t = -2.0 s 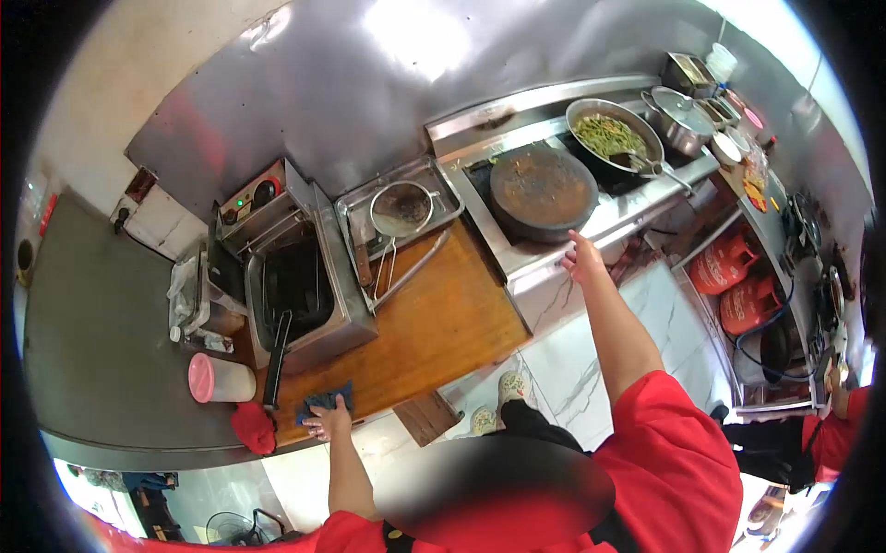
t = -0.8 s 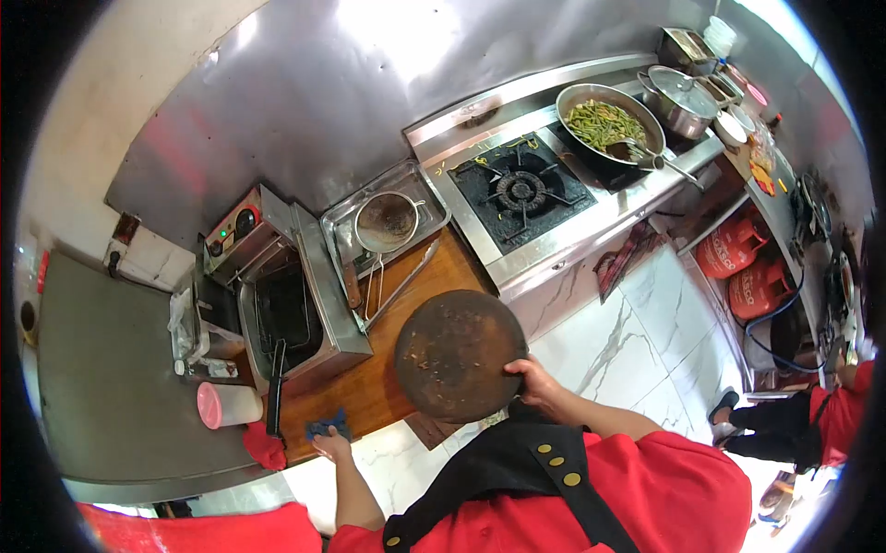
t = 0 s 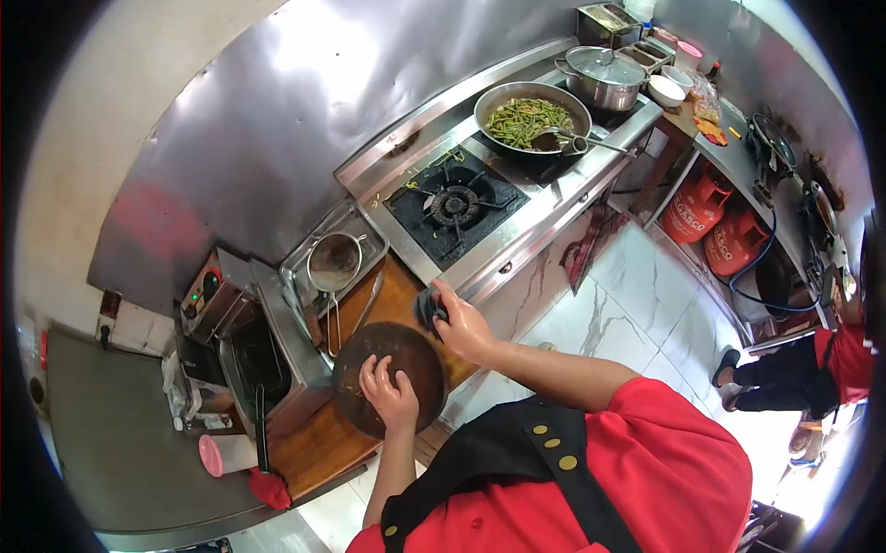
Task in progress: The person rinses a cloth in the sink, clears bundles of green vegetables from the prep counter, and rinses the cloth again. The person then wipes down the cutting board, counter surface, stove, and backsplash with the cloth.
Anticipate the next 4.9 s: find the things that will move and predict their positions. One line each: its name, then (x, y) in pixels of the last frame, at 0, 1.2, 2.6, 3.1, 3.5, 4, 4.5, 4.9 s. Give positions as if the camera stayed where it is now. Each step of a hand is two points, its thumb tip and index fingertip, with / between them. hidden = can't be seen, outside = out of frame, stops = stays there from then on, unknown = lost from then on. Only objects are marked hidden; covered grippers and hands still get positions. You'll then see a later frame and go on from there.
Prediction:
blue and grey cloth: (431, 310) (530, 213) (618, 152) (607, 165) (646, 116) (621, 135) (603, 162) (588, 217)
left hand: (398, 376)/(389, 361) (415, 365)/(402, 357) (505, 262)/(497, 256) (507, 287)/(502, 284) (515, 285)/(510, 285) (512, 269)/(507, 273) (522, 286)/(518, 287) (478, 287)/(474, 284)
right hand: (435, 322)/(433, 295) (519, 225)/(524, 203) (618, 142)/(635, 157) (605, 152)/(620, 166) (647, 108)/(666, 118) (614, 144)/(618, 126) (595, 178)/(593, 159) (592, 215)/(585, 218)

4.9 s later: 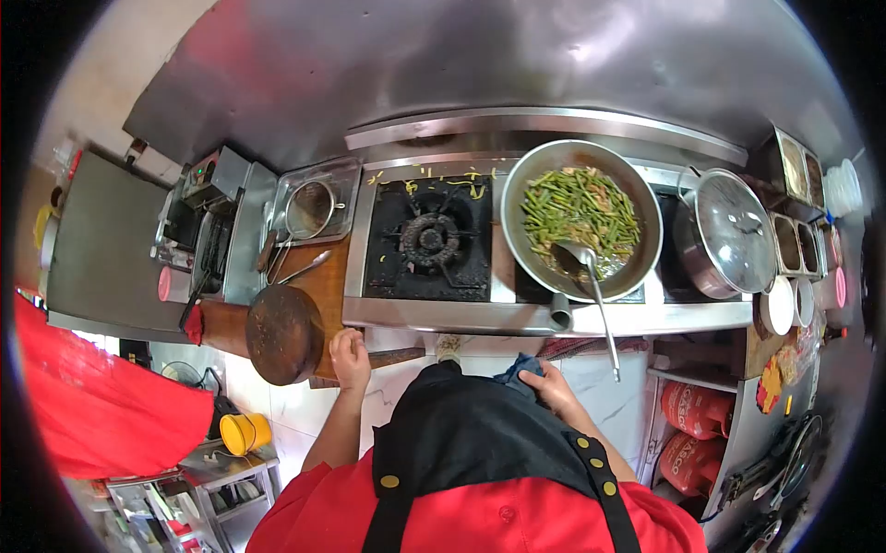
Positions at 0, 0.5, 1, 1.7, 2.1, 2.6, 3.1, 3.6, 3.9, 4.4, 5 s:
blue and grey cloth: (521, 372) (429, 237) (442, 167) (448, 187) (452, 199) (432, 169) (408, 180) (410, 165) (418, 187) (420, 218) (405, 238)
left hand: (359, 343)/(357, 338) (297, 311)/(288, 301) stops
right hand: (523, 375)/(520, 367) (430, 252)/(429, 234) (448, 166)/(457, 164) (479, 194)/(486, 195) (459, 201)/(462, 198) (437, 164)/(442, 161) (415, 176)/(412, 170) (418, 174)/(415, 165) (428, 190)/(432, 183) (429, 223)/(426, 216) (414, 244)/(411, 231)

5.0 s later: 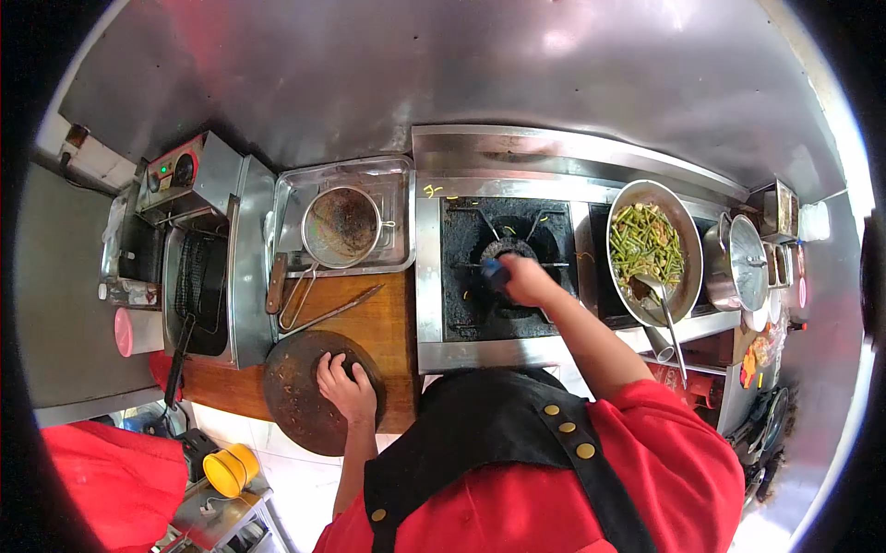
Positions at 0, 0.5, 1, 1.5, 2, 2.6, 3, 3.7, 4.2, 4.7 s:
blue and grey cloth: (496, 271) (549, 238) (454, 173) (428, 205) (461, 196) (465, 231) (477, 230) (484, 254) (464, 258) (426, 282)
right hand: (509, 280)/(500, 263) (561, 233)/(561, 217) (472, 179)/(469, 167) (444, 212)/(421, 204) (477, 211)/(462, 204) (482, 237)/(464, 230) (488, 226)/(473, 220) (493, 256)/(493, 253) (472, 259)/(470, 248) (424, 308)/(434, 287)

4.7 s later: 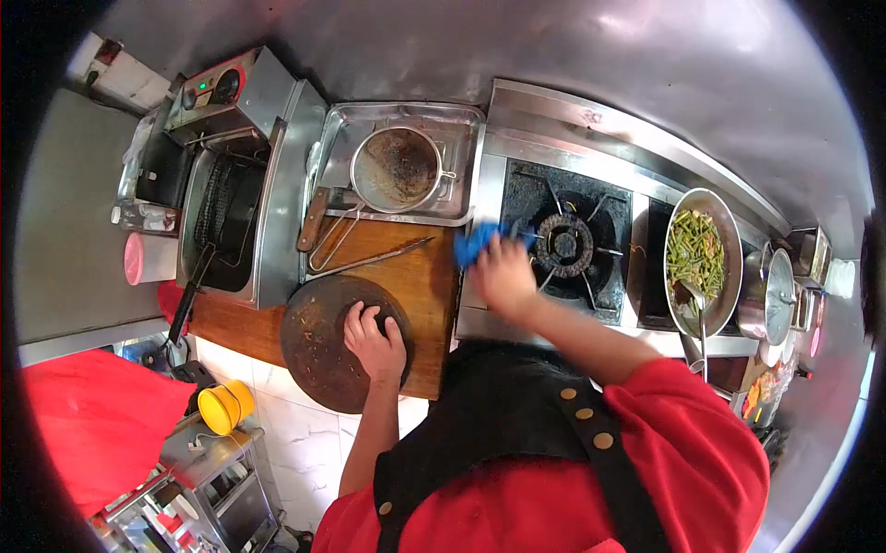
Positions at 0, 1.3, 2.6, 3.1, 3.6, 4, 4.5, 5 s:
blue and grey cloth: (482, 243) (570, 339) (641, 386) (562, 416) (593, 330) (551, 110) (630, 118) (530, 83)
orange, red and blue potholder: (752, 398) (752, 398) (752, 398) (744, 390) (739, 399) (682, 436) (663, 464) (656, 444)
left hand: (390, 319)/(375, 310) (389, 322)/(376, 310) (639, 390)/(642, 373) (562, 423)/(555, 412) (597, 340)/(569, 332) (551, 108)/(530, 88) (640, 146)/(640, 117) (539, 101)/(522, 81)
right hand: (475, 270)/(488, 250) (569, 357)/(572, 347) (682, 408)/(681, 403) (745, 393)/(747, 394) (742, 400)/(747, 398) (685, 443)/(693, 442) (665, 471)/(671, 472) (659, 454)/(666, 452)

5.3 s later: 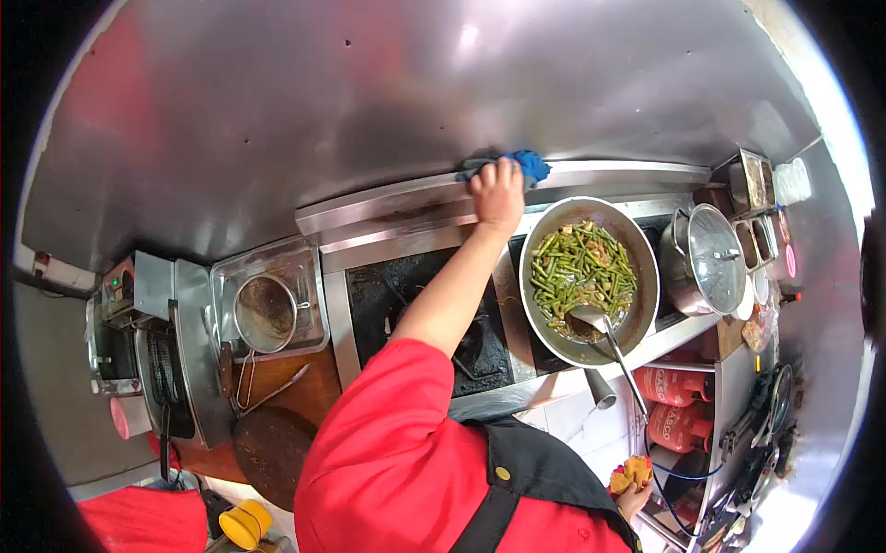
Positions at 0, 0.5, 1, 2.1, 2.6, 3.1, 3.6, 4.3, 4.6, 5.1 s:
blue and grey cloth: (509, 169) (350, 228) (487, 223) (484, 241) (507, 335) (479, 285) (475, 295) (491, 304) (492, 308) (493, 316)
orange, red and blue potholder: (631, 476) (622, 472) (621, 470) (608, 452) (611, 454) (612, 463) (611, 468) (607, 472) (602, 472) (598, 463)
left hand: (516, 184)/(514, 163) (347, 242)/(339, 226) (488, 225)/(482, 224) (497, 265)/(495, 264) (498, 333)/(500, 329) (508, 317)/(502, 308) (504, 301)/(497, 298) (498, 289)/(492, 284) (511, 284)/(506, 281) (522, 362)/(528, 350)
right hand: (634, 486)/(646, 480) (622, 484)/(632, 479) (623, 480)/(634, 476) (627, 447)/(613, 435) (623, 444)/(610, 434) (600, 458)/(605, 450) (600, 463)/(609, 445) (589, 467)/(602, 451) (583, 472)/(599, 450) (576, 466)/(586, 447)

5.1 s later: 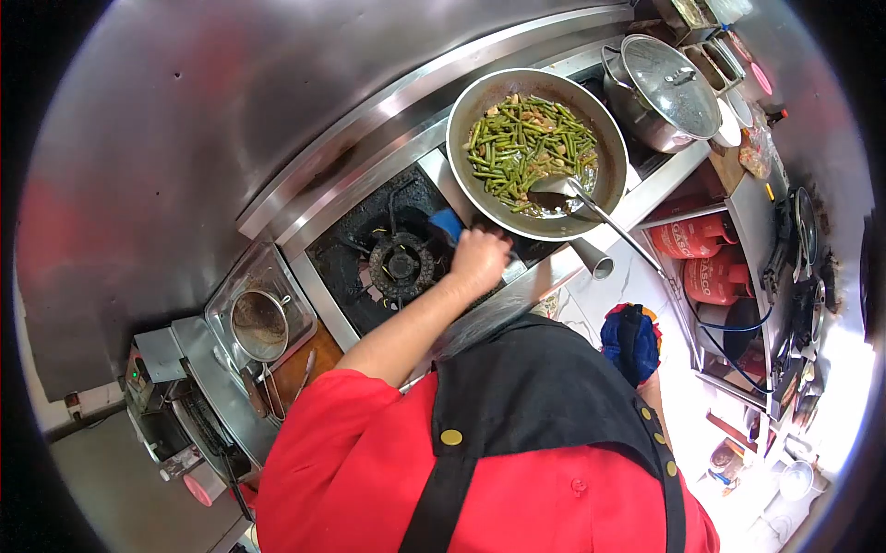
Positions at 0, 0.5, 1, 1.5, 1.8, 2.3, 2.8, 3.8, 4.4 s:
blue and grey cloth: (454, 227) (446, 245) (474, 267) (437, 307) (476, 243) (463, 263) (405, 299) (391, 290) (353, 448)
orange, red and blue potholder: (631, 341) (638, 348) (650, 336) (658, 336) (666, 348) (665, 329) (615, 293) (579, 246) (530, 346)
pan of green beans with spatula: (536, 153) (536, 153) (536, 153) (536, 153) (536, 153) (536, 153) (536, 153) (537, 149) (476, 233)
left hand: (504, 261)/(506, 247) (481, 235)/(477, 236) (528, 272)/(518, 263) (442, 330)/(442, 326) (478, 260)/(474, 245) (496, 254)/(492, 252) (381, 302)/(376, 288) (378, 303)/(372, 294) (336, 460)/(328, 438)
right hand: (608, 352)/(612, 327) (619, 355)/(623, 329) (629, 345)/(630, 320) (665, 322)/(651, 314) (673, 328)/(657, 321) (675, 317)/(654, 310) (636, 264)/(601, 267) (580, 227)/(554, 227) (523, 322)/(516, 331)

